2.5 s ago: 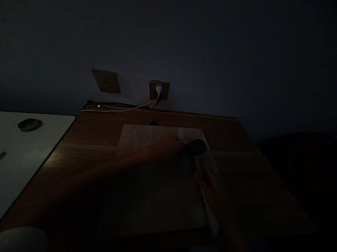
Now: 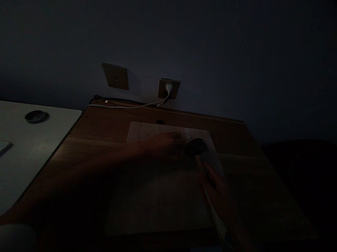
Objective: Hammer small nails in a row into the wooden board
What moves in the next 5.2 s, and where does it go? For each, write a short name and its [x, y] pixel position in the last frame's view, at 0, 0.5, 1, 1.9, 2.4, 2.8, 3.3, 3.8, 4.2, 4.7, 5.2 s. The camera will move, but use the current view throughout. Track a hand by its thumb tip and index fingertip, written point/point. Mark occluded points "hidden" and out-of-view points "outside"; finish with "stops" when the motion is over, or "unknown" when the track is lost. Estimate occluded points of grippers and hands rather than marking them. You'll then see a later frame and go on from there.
black-headed mallet with pale handle: [206, 182] [208, 185] [207, 184] [202, 181] [190, 165] [187, 165] [204, 181] stops
small metal nail: hidden hidden hidden hidden hidden hidden hidden [170, 137] [162, 132] stops
left hand: [177, 156]/[181, 149] [181, 157]/[182, 156] [165, 136]/[168, 137] [167, 137]/[169, 137] [165, 137]/[171, 131] [164, 136]/[171, 128] [173, 152]/[175, 155] [165, 143]/[167, 145] [158, 136]/[160, 136] [160, 136]/[162, 138] [161, 136]/[166, 136]
right hand: [197, 171]/[197, 162] [200, 172]/[199, 165] [200, 172]/[199, 166] [194, 169]/[193, 162] [179, 153]/[180, 145] [177, 153]/[176, 145] [193, 171]/[194, 162] stops

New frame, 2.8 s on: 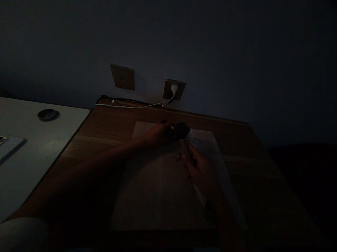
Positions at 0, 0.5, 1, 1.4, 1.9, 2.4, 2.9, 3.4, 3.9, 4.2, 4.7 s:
black-headed mallet with pale handle: [192, 165] [208, 182] [207, 184] [207, 184] [207, 184] [206, 184] [199, 173] [185, 164] [204, 178] [207, 183] [205, 182]
small metal nail: hidden hidden [175, 137] [167, 132] [169, 134] [168, 134] [167, 134] stops
left hand: [168, 137]/[176, 128] [177, 153]/[180, 155] [169, 143]/[171, 145] [162, 136]/[165, 137] [165, 136]/[167, 138] [165, 136]/[170, 136] [163, 136]/[169, 131] [163, 136]/[169, 130] [172, 139]/[171, 136] [181, 157]/[181, 160] [161, 135]/[166, 136]
right hand: [182, 153]/[181, 145] [198, 171]/[198, 162] [198, 171]/[198, 165] [199, 172]/[198, 164] [198, 172]/[198, 164] [198, 171]/[200, 164] [188, 161]/[187, 154] [174, 152]/[174, 143] [194, 166]/[195, 159] [196, 170]/[196, 165] [197, 170]/[197, 163]

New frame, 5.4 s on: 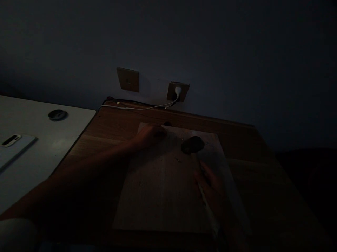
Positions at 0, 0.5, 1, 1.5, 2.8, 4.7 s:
black-headed mallet with pale handle: [203, 181] [183, 164] [184, 165] [204, 183] [179, 163] [187, 183]
small metal nail: [178, 160] hidden hidden hidden [154, 132] [160, 129]
left hand: [163, 136]/[166, 137] [162, 135]/[167, 130] [160, 135]/[167, 127] [176, 162]/[177, 161] [153, 136]/[159, 128] [136, 184]/[154, 165]
right hand: [193, 168]/[193, 161] [172, 152]/[171, 144] [171, 154]/[171, 144] [194, 171]/[195, 162] [166, 149]/[167, 141] [221, 204]/[223, 190]

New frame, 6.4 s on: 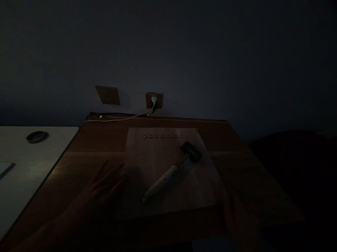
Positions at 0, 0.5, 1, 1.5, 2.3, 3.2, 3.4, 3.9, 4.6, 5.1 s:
black-headed mallet with pale handle: [173, 170] [163, 170] [178, 172] stops
square wooden board: [166, 168] [158, 165] stops
left hand: [121, 201]/[134, 180] [124, 168]/[131, 164] [128, 164]/[136, 161] [135, 134]/[144, 135] [141, 136]/[145, 139] [149, 133]/[147, 135] [146, 137]/[150, 136] [151, 133]/[149, 135] [153, 138]/[155, 140] [158, 132]/[157, 136]
right hand: [223, 196]/[221, 184] [182, 172]/[170, 165] [190, 167]/[176, 166] [183, 132]/[183, 135] [175, 137]/[174, 138] [165, 132]/[172, 137] [164, 135]/[171, 142] [167, 129]/[171, 134] [163, 138]/[162, 139] [162, 129]/[164, 134]

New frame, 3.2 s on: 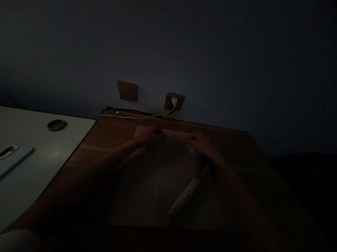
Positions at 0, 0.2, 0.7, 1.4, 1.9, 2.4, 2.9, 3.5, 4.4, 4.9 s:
square wooden board: [173, 176] [173, 176] [173, 176] [173, 176] [173, 176] [173, 176] [173, 176] [163, 177] [112, 169] [171, 186]
left hand: [165, 136]/[163, 138] [161, 140]/[165, 139] [167, 136]/[165, 138] [169, 141]/[171, 144] [176, 136]/[174, 141] [181, 141]/[181, 148] [167, 165]/[170, 159] [121, 165]/[122, 154] [71, 149]/[70, 148] [126, 187]/[133, 175]
right hand: [182, 137]/[190, 144] [180, 139]/[187, 149] [185, 135]/[189, 141] [178, 143]/[177, 144] [181, 134]/[182, 140] [178, 146]/[172, 141] [225, 170]/[223, 164] [214, 193]/[214, 188] [162, 190]/[164, 178] [228, 203]/[226, 199]

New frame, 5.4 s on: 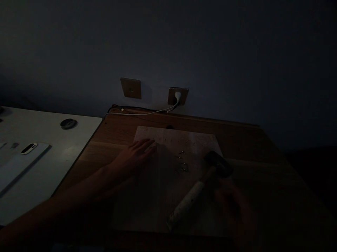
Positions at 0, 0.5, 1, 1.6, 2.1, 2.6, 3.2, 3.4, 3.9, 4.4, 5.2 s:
black-headed mallet with pale handle: [200, 186] [218, 195] [230, 195] [230, 186] [231, 179] [222, 173] [219, 173] [219, 173] [219, 173] [222, 174] [236, 182]
small metal nail: [156, 151] [163, 143] [198, 139] [208, 141] [207, 139] [206, 138] [204, 138] [204, 138] hidden hidden hidden
left hand: [148, 155]/[156, 150] [156, 150]/[164, 151] [191, 142]/[197, 142] [201, 145]/[206, 145] [200, 143]/[206, 140] [200, 144]/[207, 139] [201, 145]/[207, 136] [201, 144]/[207, 137] [189, 150]/[194, 146] [187, 153]/[187, 150] [173, 151]/[179, 151]
right hand: [220, 190]/[218, 182] [213, 188]/[212, 187] [230, 190]/[222, 196] [223, 179]/[223, 178] [225, 174]/[225, 178] [216, 173]/[214, 169] [214, 174]/[218, 161] [214, 174]/[216, 161] [214, 173]/[219, 162] [218, 174]/[221, 164] [229, 160]/[225, 161]

